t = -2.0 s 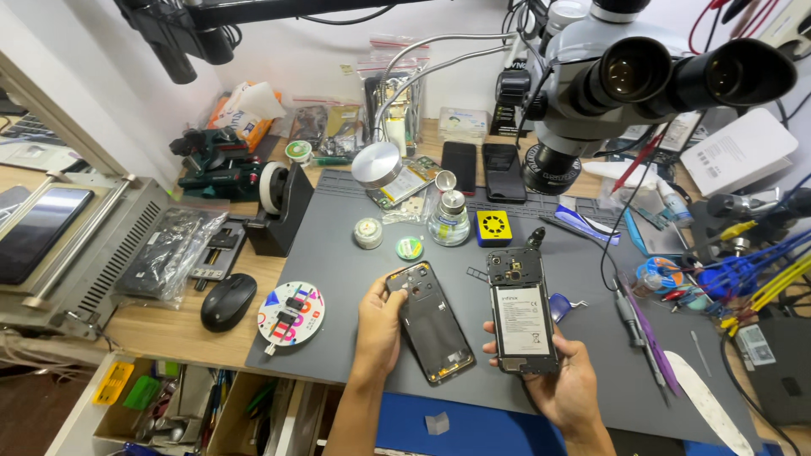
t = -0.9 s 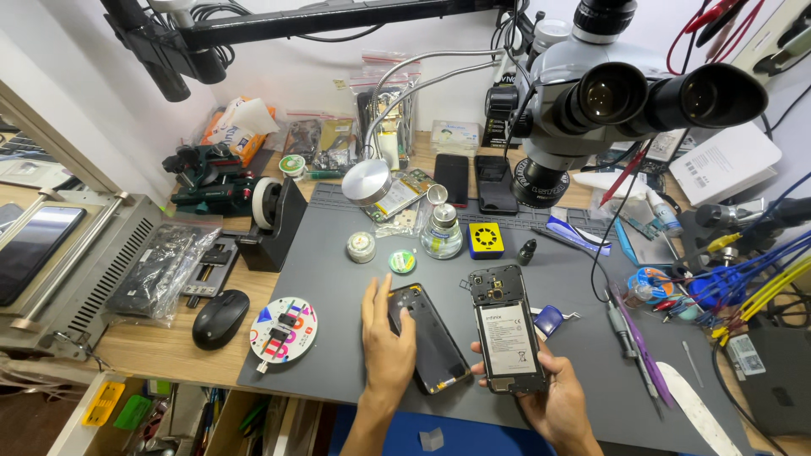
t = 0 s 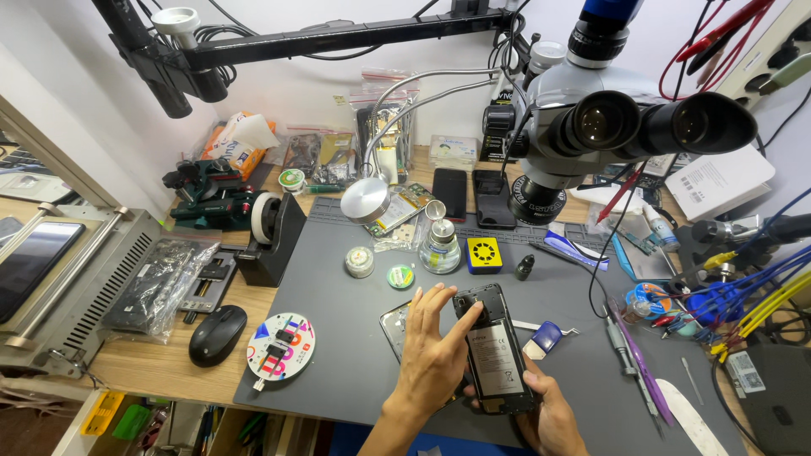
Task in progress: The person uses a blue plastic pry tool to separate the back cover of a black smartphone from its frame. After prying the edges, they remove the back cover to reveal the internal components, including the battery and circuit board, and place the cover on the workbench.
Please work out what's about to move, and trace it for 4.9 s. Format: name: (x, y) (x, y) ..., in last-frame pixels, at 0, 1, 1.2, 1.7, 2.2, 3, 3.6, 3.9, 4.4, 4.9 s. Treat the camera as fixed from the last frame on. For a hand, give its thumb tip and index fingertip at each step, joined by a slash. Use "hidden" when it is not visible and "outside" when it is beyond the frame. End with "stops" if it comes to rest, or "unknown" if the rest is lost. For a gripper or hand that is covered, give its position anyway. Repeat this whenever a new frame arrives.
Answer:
black phone back cover: (398, 332) (422, 356) (393, 347) (382, 333) (375, 337) (375, 337) (371, 326) (357, 325) stops
opened smartphone body with battery: (494, 348) (513, 335) (512, 338) (476, 356) (472, 354) (470, 364) (461, 359) (461, 359) (440, 355) (436, 355)
blue plastic pry tool: (545, 338) (545, 338) (545, 338) (545, 338) (545, 338) (545, 334) (561, 334) stops
gray precision screwdriver: (621, 348) (621, 348) (621, 348) (621, 348) (621, 348) (621, 348) (619, 342) (632, 357) (534, 344) (492, 327)
black motherboard cover plate: (483, 307) (505, 292) (504, 296) (505, 329) (501, 337) (505, 356) (498, 357) (498, 357) (472, 357) (468, 357)
left hand: (452, 329)/(478, 304) (397, 343)/(370, 318) (367, 322)/(347, 310) (391, 321)/(376, 295) (457, 400)/(458, 334) (449, 403)/(456, 334) (389, 385)/(390, 349) (428, 372)/(424, 336) (446, 384)/(441, 334) (442, 385)/(435, 333)
right hand: (524, 372)/(489, 342) (547, 349)/(503, 330) (549, 349)/(506, 335) (481, 385)/(484, 353) (498, 396)/(487, 365) (531, 342)/(549, 328) (613, 352)/(628, 355) (636, 364)/(643, 364) (527, 349)/(528, 338) (479, 332)/(484, 328)

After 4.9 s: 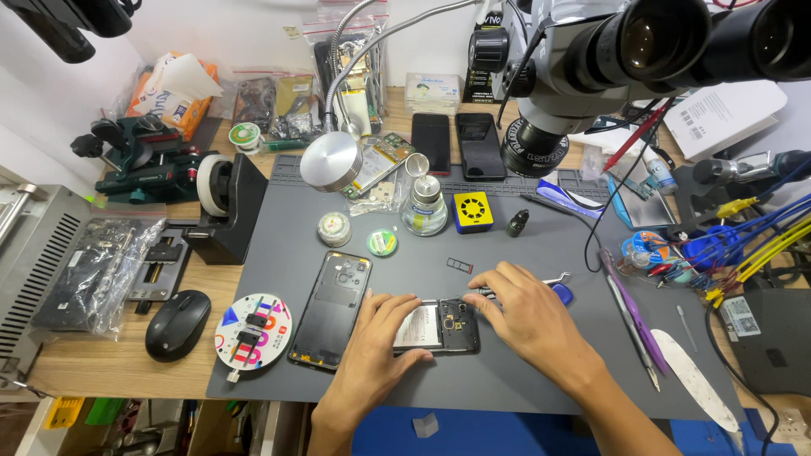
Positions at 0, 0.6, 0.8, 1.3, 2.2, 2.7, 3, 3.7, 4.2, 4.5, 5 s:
gray precision screwdriver: (484, 293) hidden hidden hidden (475, 281) (498, 291) (502, 291) (492, 292) (485, 294) (481, 294) (478, 304)
left hand: (432, 357)/(421, 303) (438, 304)/(435, 300) (441, 298)/(433, 297) (441, 301)/(438, 299) (441, 301)/(438, 300) (355, 293)/(352, 285) (334, 302)/(334, 294) (421, 309)/(431, 296) (420, 311)/(432, 298) (419, 312)/(432, 300) (442, 319)/(438, 319)
right hand: (470, 300)/(475, 293) (434, 295)/(470, 292) (456, 288)/(450, 290) (446, 305)/(444, 275) (470, 284)/(469, 283) (490, 291)/(493, 294) (494, 291)/(497, 293) (464, 305)/(493, 299) (474, 296)/(475, 274) (492, 303)/(468, 283) (474, 306)/(474, 305)

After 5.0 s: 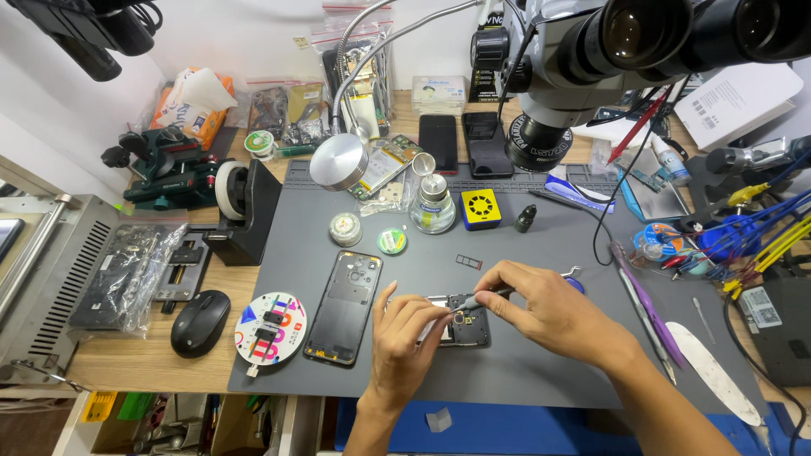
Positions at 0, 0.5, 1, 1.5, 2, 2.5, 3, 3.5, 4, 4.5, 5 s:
gray precision screwdriver: (484, 299) (514, 300) (502, 302) (491, 304) (497, 293) (503, 298) (493, 297) (483, 297) (480, 295) (490, 286) (487, 317)
left hand: (450, 315)/(446, 314) (355, 302)/(356, 290) (387, 308)/(391, 283) (429, 314)/(440, 297) (454, 320)/(450, 305) (373, 304)/(370, 293) (414, 307)/(416, 288) (427, 312)/(436, 297) (451, 319)/(444, 311) (347, 307)/(344, 292) (415, 318)/(427, 301)
right hand: (480, 301)/(481, 300) (507, 301)/(513, 303) (484, 309)/(485, 299) (504, 307)/(479, 294) (498, 302)/(494, 297) (499, 303)/(498, 304) (467, 306)/(484, 295) (483, 305)/(465, 281) (476, 303)/(475, 292) (478, 293)/(481, 293) (477, 327)/(482, 326)

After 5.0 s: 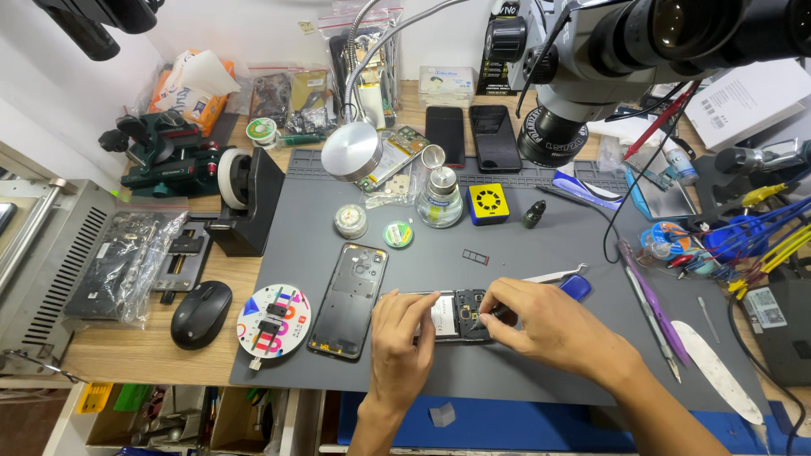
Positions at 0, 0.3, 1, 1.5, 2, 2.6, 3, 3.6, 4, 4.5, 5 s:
gray precision screwdriver: (498, 312) (490, 323) (481, 327) (475, 329) (499, 317) (523, 322) (525, 319) (498, 321) (513, 313) (478, 340) (533, 329)
left hand: (425, 311)/(438, 295) (422, 318)/(436, 303) (425, 323)/(440, 310) (423, 325)/(439, 307) (431, 323)/(446, 314) (366, 296)/(368, 283) (352, 302)/(359, 283) (440, 350)/(448, 336) (441, 350)/(448, 335) (445, 347)/(442, 347) (361, 299)/(359, 294)
right hand: (489, 322)/(493, 321) (486, 333)/(491, 327) (462, 326)/(496, 327) (481, 345)/(457, 315) (485, 333)/(480, 312) (517, 324)/(516, 320) (516, 320)/(518, 316) (503, 348)/(474, 303) (512, 329)/(488, 301) (483, 346)/(476, 340) (530, 332)/(530, 333)

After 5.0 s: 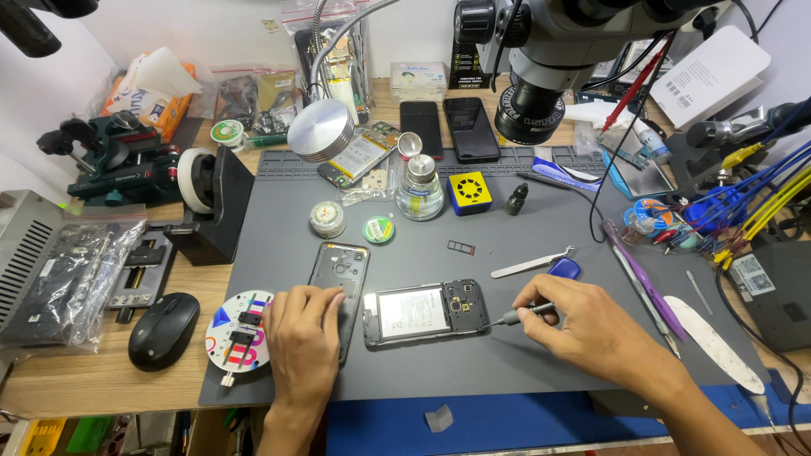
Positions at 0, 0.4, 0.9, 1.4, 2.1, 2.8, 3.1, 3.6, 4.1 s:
gray precision screwdriver: (526, 313) (515, 317) hidden hidden (496, 318) (514, 300) (574, 268) (565, 273) (563, 274)
left hand: (341, 298)/(339, 293) (410, 326)/(415, 312) (427, 336)/(432, 323) (426, 335)/(433, 321) (426, 336)/(434, 320) (422, 330)/(417, 329) (351, 307)/(348, 295) (458, 338)/(463, 287) (456, 340)/(465, 289)
right hand: (523, 316)/(523, 318) (515, 322)/(513, 319) (512, 319)/(502, 323) (475, 334)/(505, 315) (490, 343)/(480, 297) (516, 308)/(502, 292) (569, 273)/(568, 256) (563, 282)/(560, 262) (562, 284)/(560, 264)

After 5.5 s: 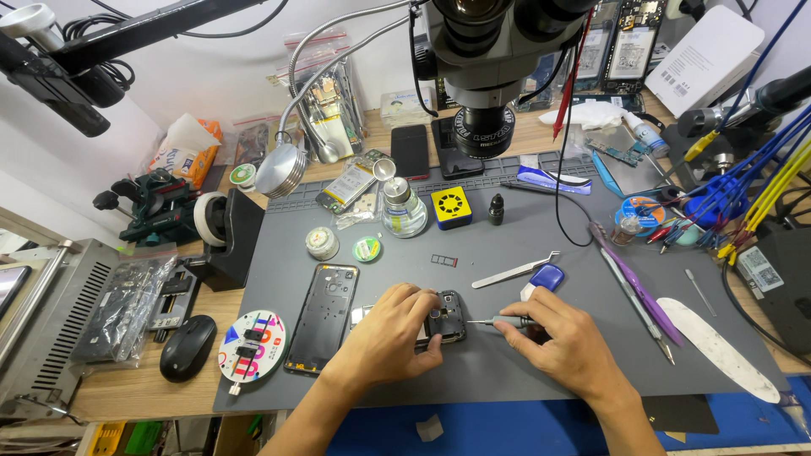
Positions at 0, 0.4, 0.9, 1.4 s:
gray precision screwdriver: (516, 323) (515, 317) (520, 305) (519, 305)
black motherboard cover plate: (445, 315) (443, 310) (438, 300) (422, 269)
left hand: (438, 338)/(435, 308) (437, 329)/(434, 300) (431, 311)/(431, 293) (412, 263)/(412, 268)
right hand: (501, 327)/(504, 319) (503, 320)/(506, 310) (510, 308)/(514, 300) (508, 307)/(511, 296)

